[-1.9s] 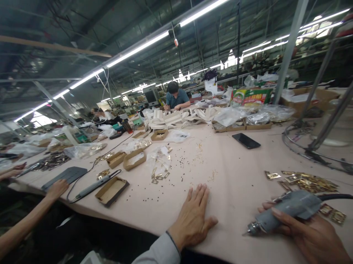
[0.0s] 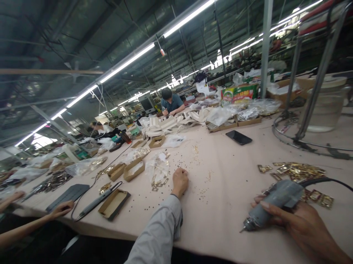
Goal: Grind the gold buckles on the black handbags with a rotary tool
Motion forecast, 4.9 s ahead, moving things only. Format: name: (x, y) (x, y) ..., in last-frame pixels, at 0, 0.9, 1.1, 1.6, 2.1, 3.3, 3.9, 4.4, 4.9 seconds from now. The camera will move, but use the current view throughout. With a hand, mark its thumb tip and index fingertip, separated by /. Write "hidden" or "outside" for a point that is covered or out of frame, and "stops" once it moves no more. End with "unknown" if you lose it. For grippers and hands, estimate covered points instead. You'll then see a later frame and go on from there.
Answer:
left hand: (184, 173)/(187, 174) (183, 177)/(184, 179) (181, 176)/(182, 178) (184, 176)/(185, 176) (185, 174)/(187, 175) (148, 180)/(149, 184) (116, 211)/(114, 214) (129, 195)/(129, 197) (212, 210)/(206, 187)

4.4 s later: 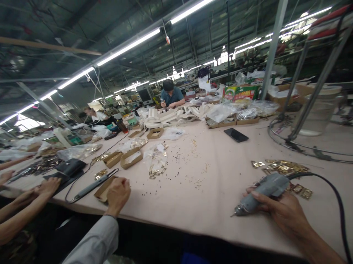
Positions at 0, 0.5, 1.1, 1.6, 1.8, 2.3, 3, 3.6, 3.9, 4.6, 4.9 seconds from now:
grey corded rotary tool: (263, 194) (263, 195) (261, 194) (264, 195) (263, 194) (263, 194) (262, 195) (263, 194) (263, 195) (270, 190) (268, 191)
left hand: (128, 180)/(128, 181) (208, 197)/(203, 177) (213, 176)/(204, 164) (201, 179)/(192, 166) (209, 184)/(200, 170) (207, 198)/(196, 180) (190, 172)/(192, 172) (194, 172)/(197, 173) (193, 172)/(195, 172) (111, 183)/(112, 183) (109, 188)/(109, 187)
right hand: (255, 192)/(254, 188) (255, 192)/(255, 187) (255, 192)/(255, 186) (255, 191)/(254, 188) (255, 191)/(255, 187) (254, 192)/(255, 188) (255, 193)/(254, 188) (255, 192)/(254, 188) (254, 192)/(252, 188) (264, 187)/(262, 184) (260, 188)/(259, 185)

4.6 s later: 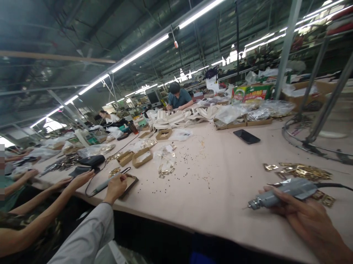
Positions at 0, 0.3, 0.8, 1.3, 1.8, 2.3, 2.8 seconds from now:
grey corded rotary tool: (283, 194) (281, 195) (278, 194) (278, 196) (277, 196) (277, 198) (274, 196)
left hand: (125, 180)/(126, 180) (122, 185)/(123, 184) (129, 178)/(129, 179) (212, 200)/(213, 183) (208, 194)/(205, 178) (208, 205)/(203, 184) (221, 197)/(214, 179)
right hand: (276, 190)/(274, 188) (273, 192)/(271, 189) (269, 192)/(270, 189) (269, 192)/(270, 189) (268, 193)/(268, 189) stops

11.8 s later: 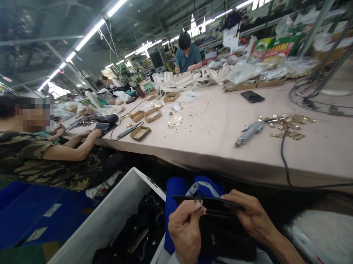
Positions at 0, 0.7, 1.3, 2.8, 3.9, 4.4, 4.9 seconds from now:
black handbag with wrapped handle: (221, 229) (215, 251) (221, 262) (203, 229) hidden (201, 221) (199, 226)
gold buckle: hidden hidden hidden (225, 231) hidden (213, 232) (216, 243)
left hand: (202, 208)/(203, 208) (143, 246)/(146, 240) (196, 233)/(193, 222) (215, 242)/(216, 243) unknown
right hand: (230, 204)/(221, 202) (232, 226)/(226, 220) (232, 232)/(222, 227) (217, 237)/(217, 213) unknown

